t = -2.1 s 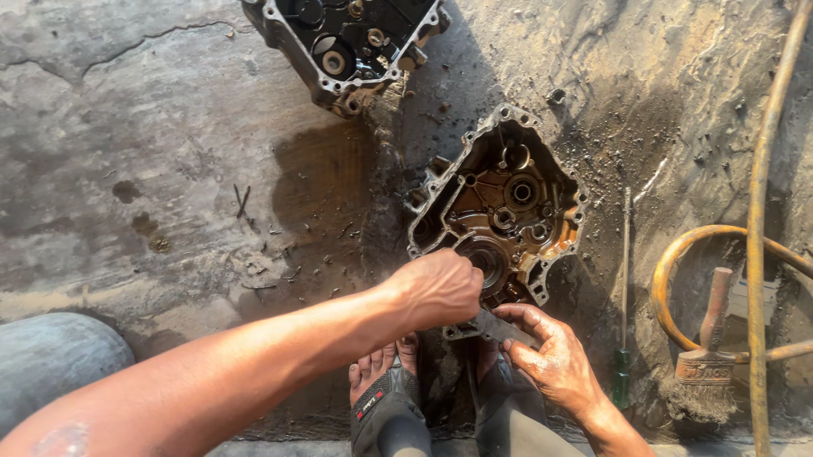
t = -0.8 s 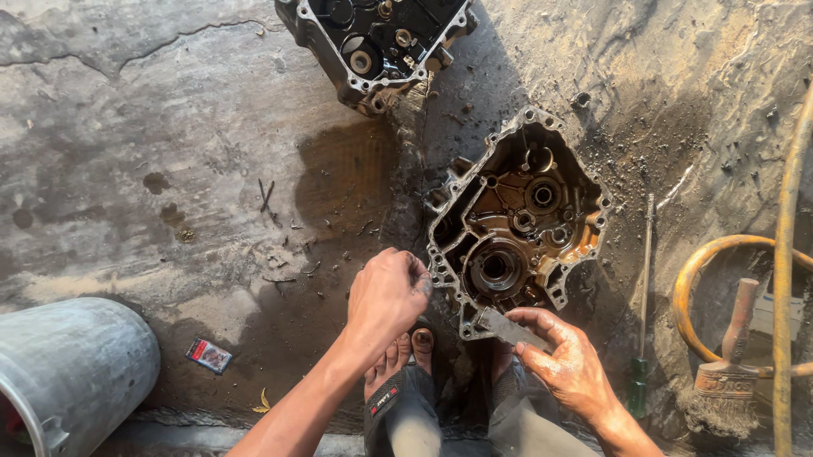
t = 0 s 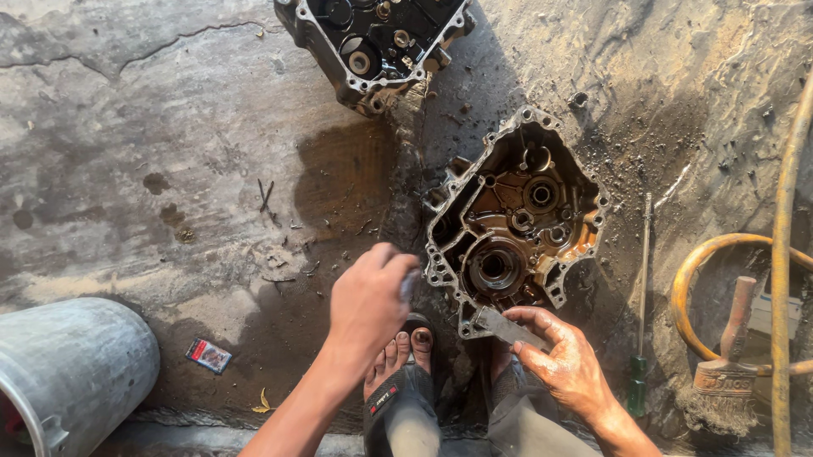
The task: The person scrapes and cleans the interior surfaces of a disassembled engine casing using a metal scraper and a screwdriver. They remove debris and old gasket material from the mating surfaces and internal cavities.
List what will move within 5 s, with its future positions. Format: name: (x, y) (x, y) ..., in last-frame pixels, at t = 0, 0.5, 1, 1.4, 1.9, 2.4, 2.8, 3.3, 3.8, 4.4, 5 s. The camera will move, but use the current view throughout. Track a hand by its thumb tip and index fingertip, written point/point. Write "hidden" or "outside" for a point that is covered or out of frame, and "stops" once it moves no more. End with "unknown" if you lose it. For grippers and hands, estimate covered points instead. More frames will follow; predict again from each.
flat metal scraper blade: (511, 330) (509, 331) (508, 331) (510, 331) (510, 332) (510, 332) (512, 333) (510, 334) (508, 333) (498, 335) (470, 304)
left hand: (412, 275)/(413, 263) (440, 268)/(438, 262) (424, 264)/(429, 249) (356, 216)/(344, 205) (419, 274)/(432, 258) (436, 266)/(426, 263) (400, 239)/(400, 234) (425, 253)/(419, 251) (428, 250)/(419, 247) (439, 263)/(425, 235) (443, 266)/(425, 242)
right hand: (516, 346)/(508, 316) (513, 347)/(504, 316) (513, 347)/(506, 316) (514, 348)/(506, 318) (515, 350)/(506, 319) (515, 350)/(507, 318) (517, 351)/(510, 319) (515, 351)/(508, 319) (514, 352)/(507, 320) (498, 351)/(497, 314) (474, 322)/(471, 288)

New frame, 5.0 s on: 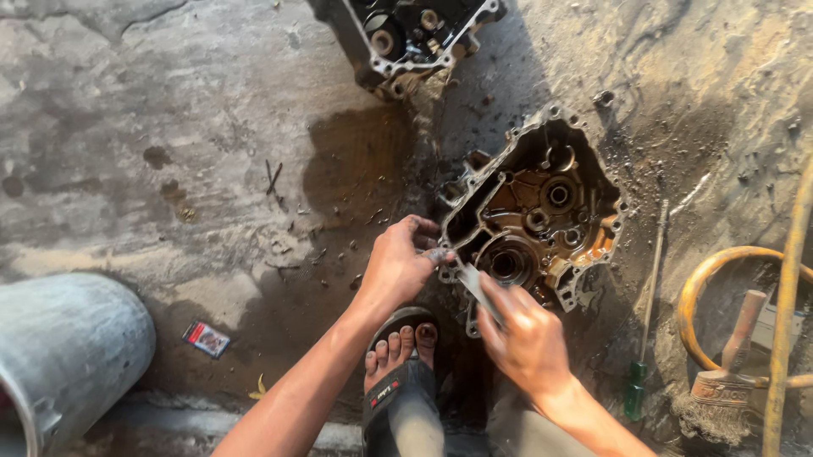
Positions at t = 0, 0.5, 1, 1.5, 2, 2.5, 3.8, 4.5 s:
flat metal scraper blade: (480, 293) (472, 284) (464, 272) (454, 284) (460, 257) (461, 293) (564, 252) (511, 179)
left hand: (453, 253)/(434, 228) (443, 252)/(436, 229) (430, 259)/(439, 237) (427, 252)/(431, 234) (435, 258)/(436, 241) (433, 255)/(435, 239) (453, 263)/(431, 228) (449, 256)/(432, 243)
right hand: (483, 311)/(482, 277) (476, 300)/(472, 264) (468, 290)/(466, 256) (462, 295)/(457, 262) (464, 288)/(460, 252) (461, 304)/(455, 267) (576, 254)/(574, 239) (520, 168)/(515, 158)

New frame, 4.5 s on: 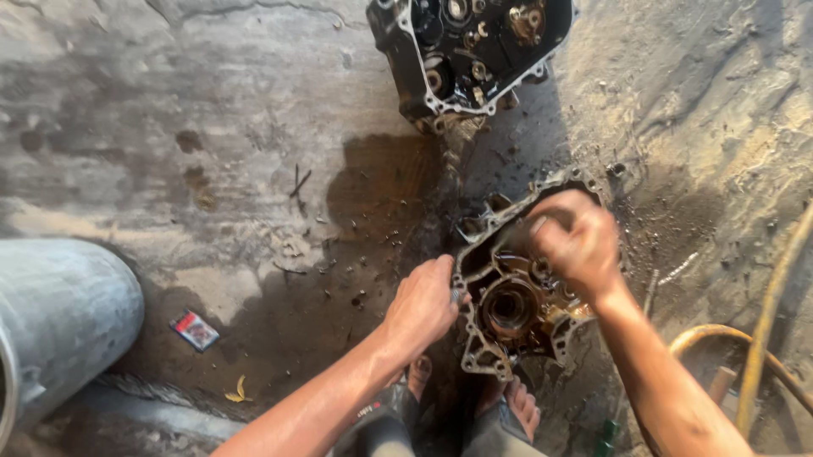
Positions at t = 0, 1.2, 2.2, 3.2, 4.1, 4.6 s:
flat metal scraper blade: (533, 230) (536, 227) (531, 244) (510, 272) (501, 279) (514, 274)
right hand: (545, 222)/(540, 212) (548, 223)/(538, 215) (537, 249)/(535, 232) (518, 255)/(517, 250) (514, 257)/(515, 250) (527, 256)/(527, 251)

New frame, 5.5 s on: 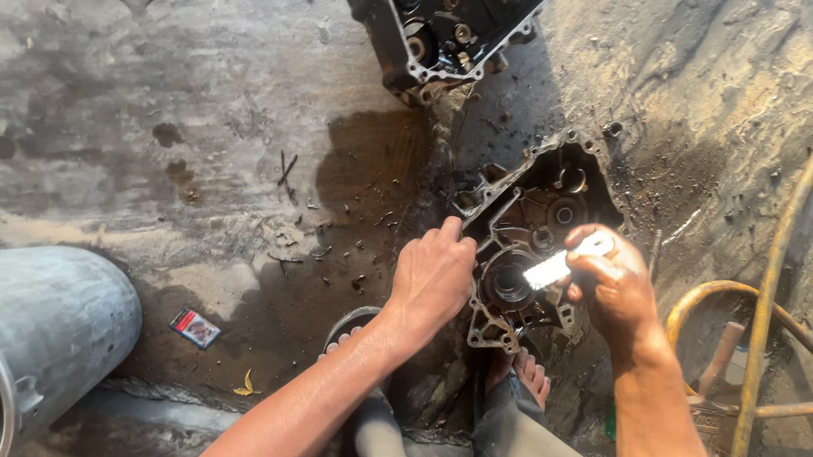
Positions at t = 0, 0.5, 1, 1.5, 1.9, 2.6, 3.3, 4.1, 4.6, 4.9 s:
flat metal scraper blade: (567, 260) (580, 267) (588, 269) (589, 269) (570, 226) (543, 164) (515, 183) (581, 225) (589, 228) (579, 224)
left hand: (456, 265)/(459, 261) (462, 257)/(466, 250) (483, 219)/(474, 227) (410, 199)/(396, 205) (418, 224)/(408, 200) (455, 263)/(462, 215) (461, 262)/(455, 214) (494, 213)/(480, 204) (490, 201)/(481, 202) (453, 187)/(455, 185)
right hand: (574, 253)/(572, 241) (587, 260)/(587, 247) (596, 263)/(596, 249) (598, 265)/(594, 246) (581, 229)/(581, 213) (556, 163)/(554, 150) (518, 176)/(515, 171) (581, 222)/(586, 210) (588, 227)/(590, 213) (578, 224)/(584, 210)

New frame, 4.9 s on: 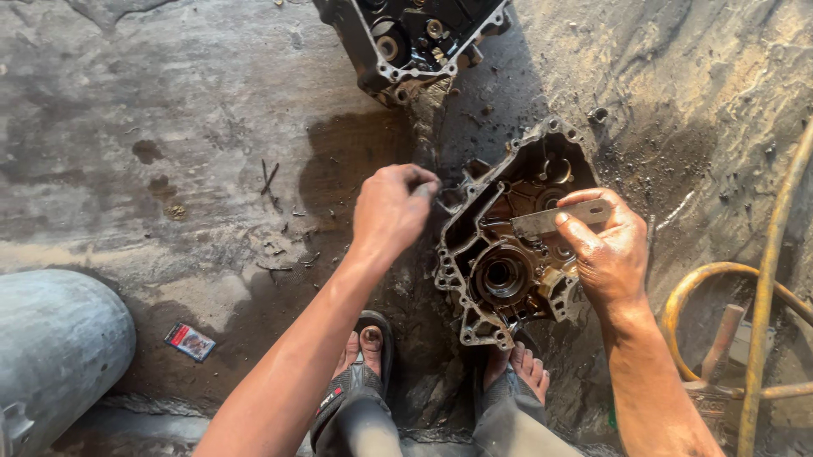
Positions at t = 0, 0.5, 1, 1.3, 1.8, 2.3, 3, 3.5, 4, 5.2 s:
flat metal scraper blade: (560, 218) (520, 221) (513, 222) (571, 216) (593, 224) (607, 226) (611, 235) (547, 257) (549, 264) (550, 286)
left hand: (430, 187)/(434, 184) (433, 229)/(427, 223) (446, 237)/(443, 225) (467, 230)/(491, 218) (492, 218)/(477, 215) (488, 231)/(479, 224) (491, 224)/(474, 219) (391, 214)/(383, 202) (460, 247)/(457, 242) (421, 220)/(416, 203)
right hand: (559, 218)/(565, 204) (528, 220)/(527, 205) (524, 209)/(524, 199) (578, 212)/(580, 199) (594, 223)/(597, 209) (609, 226)/(613, 211) (613, 236)/(615, 221) (551, 259)/(551, 249) (550, 265)/(549, 253) (558, 287)/(559, 274)

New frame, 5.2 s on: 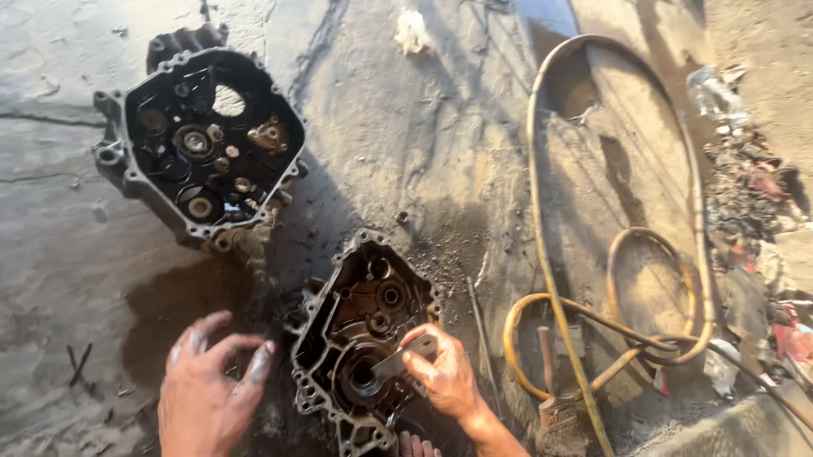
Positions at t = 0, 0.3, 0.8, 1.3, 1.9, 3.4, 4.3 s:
flat metal scraper blade: (403, 358) (386, 364) (342, 351) (324, 367) (368, 344) (377, 330) (379, 361)
left hand: (271, 347)/(263, 333) (287, 389)/(259, 320) (296, 422)/(289, 357) (290, 424)/(290, 352) (292, 366)/(286, 329) (311, 357)/(306, 360) (266, 394)/(266, 373)
right hand: (408, 356)/(406, 345) (393, 362)/(391, 350) (349, 353)/(345, 336) (323, 361)/(311, 351) (369, 339)/(365, 323) (381, 324)/(376, 314) (381, 361)/(376, 349)

